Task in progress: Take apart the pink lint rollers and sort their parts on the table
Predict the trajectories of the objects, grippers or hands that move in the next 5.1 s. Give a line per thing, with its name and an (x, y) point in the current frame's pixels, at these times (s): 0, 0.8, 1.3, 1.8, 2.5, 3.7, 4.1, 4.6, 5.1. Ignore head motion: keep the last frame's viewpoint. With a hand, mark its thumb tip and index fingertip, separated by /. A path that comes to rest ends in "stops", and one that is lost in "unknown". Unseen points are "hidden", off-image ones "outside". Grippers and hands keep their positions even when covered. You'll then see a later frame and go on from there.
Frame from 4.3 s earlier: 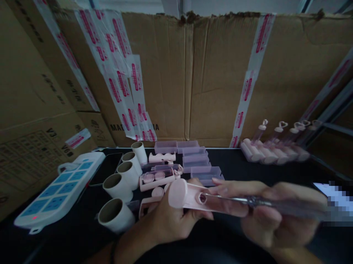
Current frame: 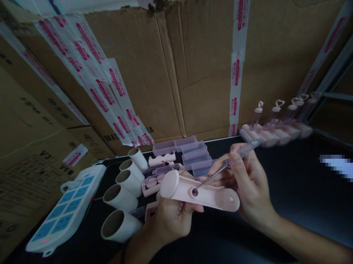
clear-handled screwdriver: (229, 163) (241, 163) (240, 164) (231, 161) (228, 162) (236, 147) (231, 151) (225, 157) (218, 163)
pink roller bracket: (199, 193) (200, 192) (202, 195) (205, 196) (204, 195) (214, 146) (227, 153) stops
translucent purple handle tube: hidden hidden hidden hidden hidden (180, 176) (179, 172) (187, 164) (196, 181)
pink heart-loop handle cap: hidden hidden hidden hidden hidden hidden (201, 185) (214, 157) (203, 180)
left hand: (199, 207)/(200, 201) (203, 203)/(200, 196) (204, 209)/(202, 203) (207, 209)/(205, 190) (208, 209)/(205, 191) (190, 179)/(196, 170) (170, 162)/(170, 156) (186, 166)/(179, 165) (207, 183)/(202, 183)
right hand: (233, 155)/(233, 157) (243, 159)/(244, 160) (244, 159)/(244, 161) (232, 154)/(232, 153) (232, 154)/(231, 153) (219, 160)/(224, 160) (231, 155)/(237, 155) (215, 150)/(217, 167) (208, 174)/(219, 187)

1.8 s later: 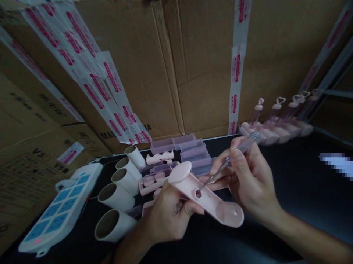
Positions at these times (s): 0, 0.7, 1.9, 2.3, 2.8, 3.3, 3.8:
clear-handled screwdriver: (231, 159) (227, 163) (236, 147) (232, 153) (226, 162) (217, 174) (319, 201)
pink roller bracket: (203, 196) (202, 195) (212, 144) (226, 151) (227, 151) stops
translucent purple handle tube: hidden hidden (176, 176) (175, 171) (184, 162) (193, 180) (183, 203)
pink heart-loop handle cap: hidden hidden hidden (198, 184) (212, 155) (200, 179) (251, 186)
left hand: (204, 209)/(203, 189) (206, 209)/(203, 191) (187, 178)/(193, 169) (166, 161)/(166, 154) (183, 164)/(176, 163) (205, 182)/(200, 183) (205, 219)/(194, 210)
right hand: (232, 152)/(232, 151) (232, 152)/(231, 151) (217, 158)/(223, 158) (229, 153)/(235, 153) (214, 148)/(215, 166) (206, 173)/(217, 187) (259, 188)/(256, 195)

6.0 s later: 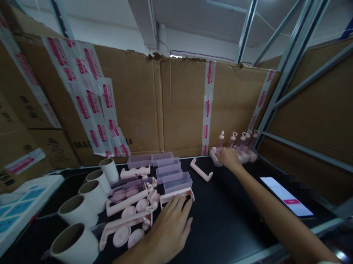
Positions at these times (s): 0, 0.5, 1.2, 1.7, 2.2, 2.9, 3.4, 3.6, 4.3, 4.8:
pink roller bracket with purple handle: (217, 153) (217, 153) (217, 155) (219, 152) (202, 203) (220, 176) (181, 205) (179, 216) (174, 220) (180, 211)
translucent purple roller cover: (215, 158) (215, 158) (214, 160) (216, 157) (200, 218) (189, 216) stops
white adhesive paper roll: hidden hidden (214, 159) (216, 156) (199, 215) (215, 186) (170, 225) (163, 220) (161, 220) (167, 212)
round pink end cap: hidden hidden hidden hidden hidden hidden (183, 229) (173, 218) hidden hidden
left hand: (188, 220)/(195, 202) (187, 221)/(194, 216) (188, 228)/(194, 228) (188, 234)/(194, 232) (193, 230)/(188, 197) (182, 220)/(192, 201) (178, 224)/(175, 206) (182, 226)/(173, 207) (179, 247)/(176, 200) (181, 229)/(179, 199)
right hand: (217, 153)/(222, 155) (225, 165)/(225, 165) (217, 154)/(220, 150) (219, 150)/(222, 149) (207, 213)/(201, 204) (220, 178)/(216, 179) (200, 192)/(197, 211) (186, 235)/(178, 206) (183, 226)/(173, 211) (185, 215)/(179, 207)

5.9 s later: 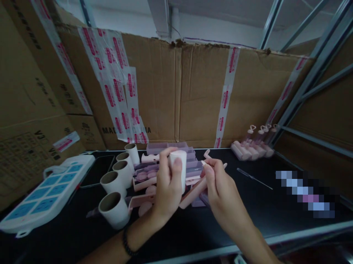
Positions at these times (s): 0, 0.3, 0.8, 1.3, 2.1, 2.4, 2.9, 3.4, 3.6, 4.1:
pink roller bracket with purple handle: (194, 193) (234, 174) (232, 180) (231, 177) stops
white adhesive paper roll: (178, 170) (168, 169) (176, 175) (189, 178) (188, 182) (191, 186) (186, 178) (155, 162) (156, 162) (164, 158)
round pink end cap: hidden hidden hidden (200, 173) (201, 178) (203, 183) (198, 172) (176, 175) hidden hidden
round pink end cap: hidden hidden hidden hidden hidden hidden hidden (160, 178) (163, 176) (178, 165)
left hand: (177, 159)/(177, 151) (165, 153)/(173, 159) (176, 160)/(175, 155) (198, 181)/(196, 168) (200, 190)/(200, 172) (202, 196)/(203, 180) (198, 181)/(197, 168) (148, 151)/(159, 154) (152, 153)/(157, 153) (160, 153)/(156, 152)
right hand: (206, 168)/(201, 169) (255, 157)/(246, 158) (228, 183)/(230, 179) (218, 179)/(211, 170) (206, 187)/(196, 174) (207, 192)/(192, 177) (204, 174)/(196, 164) (179, 174)/(176, 176) (171, 177)/(169, 180) (180, 165)/(173, 159)

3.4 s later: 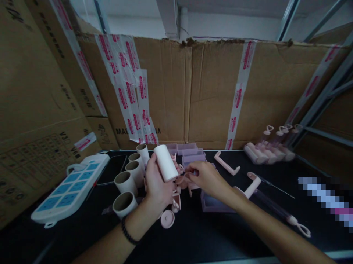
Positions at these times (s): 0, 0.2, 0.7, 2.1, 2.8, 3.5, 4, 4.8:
pink roller bracket with purple handle: (251, 188) (251, 188) (251, 188) (251, 188) (251, 188) (251, 188) (251, 188) (254, 181)
white adhesive paper roll: (165, 163) (167, 163) (176, 158) (179, 159) (167, 154) (220, 144) (223, 145) (228, 143)
round pink end cap: (172, 180) (174, 178) (190, 167) (194, 169) (183, 171) hidden hidden hidden
left hand: (159, 151)/(169, 155) (162, 154)/(167, 154) (171, 155)/(167, 153) (176, 156)/(167, 155) (168, 155)/(153, 150) (196, 173)/(197, 169) (218, 216)/(226, 213) (215, 202)/(222, 202)
right hand: (189, 175)/(187, 177) (181, 178)/(179, 181) (192, 167)/(184, 160) (196, 165)/(188, 163) (182, 168)/(176, 165) (215, 148)/(214, 143) (220, 143)/(222, 142) (257, 193)/(259, 195)

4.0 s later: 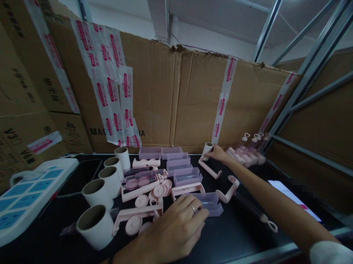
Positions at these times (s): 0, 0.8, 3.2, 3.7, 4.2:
clear-handled screwdriver: (256, 186) (256, 186) (247, 177) (245, 189) (249, 188)
pink roller bracket with purple handle: (231, 191) (233, 188) hidden (196, 207) hidden
left hand: (202, 224)/(209, 220) (199, 209)/(205, 209) unknown
right hand: (205, 148)/(207, 148) (237, 197)/(239, 198) (269, 170)/(251, 171) (261, 182)/(250, 185) (259, 175)/(249, 183)

